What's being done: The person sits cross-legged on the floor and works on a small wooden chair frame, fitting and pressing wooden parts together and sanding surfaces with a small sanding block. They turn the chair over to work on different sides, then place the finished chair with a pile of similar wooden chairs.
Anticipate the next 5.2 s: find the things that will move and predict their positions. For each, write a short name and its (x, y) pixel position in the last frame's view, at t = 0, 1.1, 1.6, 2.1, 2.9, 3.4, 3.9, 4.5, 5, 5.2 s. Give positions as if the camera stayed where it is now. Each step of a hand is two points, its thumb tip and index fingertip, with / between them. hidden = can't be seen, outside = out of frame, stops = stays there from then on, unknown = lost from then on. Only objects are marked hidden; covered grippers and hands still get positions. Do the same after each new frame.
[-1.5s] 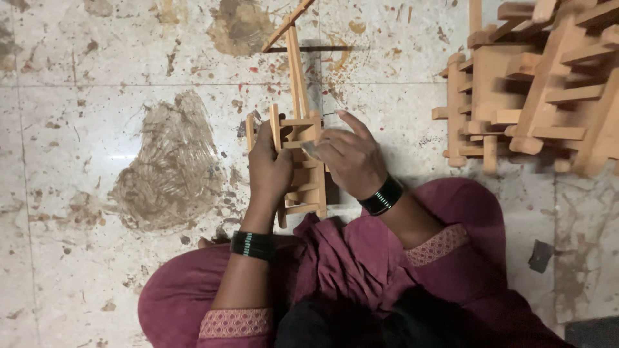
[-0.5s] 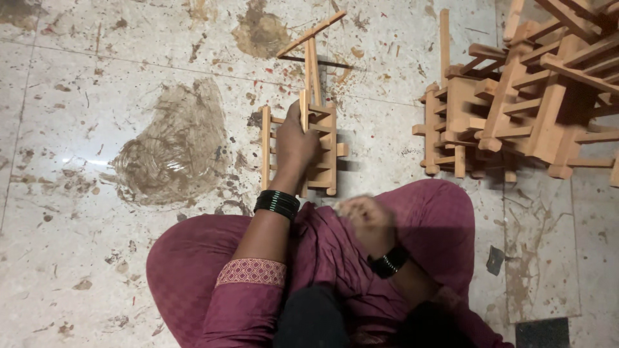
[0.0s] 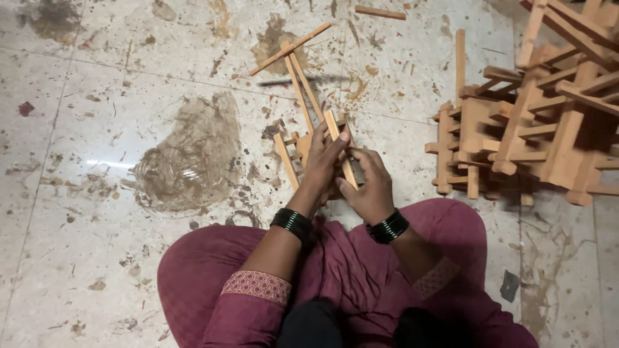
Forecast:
small wooden chair frame with slatted sides and T-shaped pole: (314, 150) (319, 153) (320, 154) (324, 168) (328, 180) (335, 177) (322, 135) (351, 180) (365, 198) (361, 201)
small grey sandpaper piece: hidden (368, 154) (385, 148) (340, 155) (335, 155) (335, 154) (365, 147) (394, 220) (437, 201) (415, 206)
left hand: (346, 134)/(336, 117) (283, 123)/(291, 120) (276, 128)/(291, 127) (293, 140)/(307, 143) (301, 157)/(314, 160) (305, 154)/(321, 156) (277, 120)/(293, 122) (344, 152)/(313, 109) (343, 159)/(337, 150) (347, 148)/(339, 148)
right hand: (341, 179)/(351, 151) (354, 146)/(353, 133) (388, 147)/(389, 133) (340, 159)/(340, 144) (333, 152)/(337, 142) (334, 154)/(334, 133) (372, 146)/(364, 130) (384, 219)/(376, 192) (439, 186)/(452, 168) (419, 194)/(427, 183)

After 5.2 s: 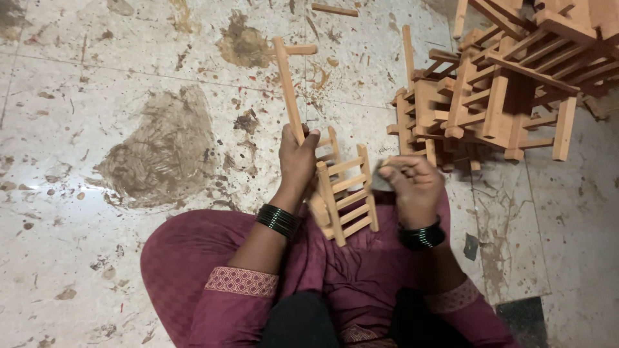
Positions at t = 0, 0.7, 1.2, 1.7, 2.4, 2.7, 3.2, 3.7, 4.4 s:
small grey sandpaper piece: (382, 178) (326, 202) (344, 206) (360, 209) (344, 203) (340, 206) (344, 229) stops
right hand: (385, 167)/(391, 155) (337, 201)/(330, 194) (348, 230)/(335, 216) (361, 204)/(352, 188) (340, 190)/(340, 184) (339, 196)/(333, 196) (342, 214)/(341, 212) (344, 237)/(350, 241) (354, 212)/(353, 212)

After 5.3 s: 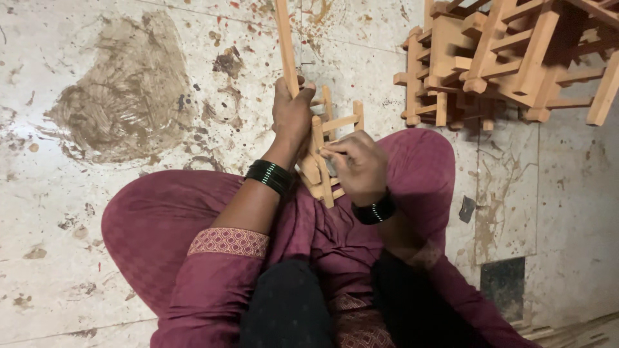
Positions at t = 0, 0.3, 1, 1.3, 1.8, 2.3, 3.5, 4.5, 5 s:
small wooden chair frame with slatted sides and T-shaped pole: (326, 138) (330, 138) (329, 140) (325, 141) (325, 142) (322, 142) (326, 140) (317, 147) (320, 145)
small grey sandpaper piece: (330, 163) (373, 142) (370, 143) (388, 144) (378, 180) (373, 189) hidden hidden (382, 148)
left hand: (313, 82)/(305, 78) (314, 83)/(305, 79) (312, 87)/(302, 77) (312, 86)/(302, 75) (313, 86)/(304, 75) (309, 87)/(303, 75) (312, 89)/(304, 78) (305, 105)/(301, 84) (307, 99)/(306, 82)
right hand: (335, 153)/(336, 151) (375, 125)/(379, 129) (366, 120)/(373, 124) (386, 125)/(393, 127) (368, 166)/(372, 171) (360, 173)/(365, 180) (360, 124)/(361, 124) (358, 139)/(355, 140) (387, 134)/(384, 137)

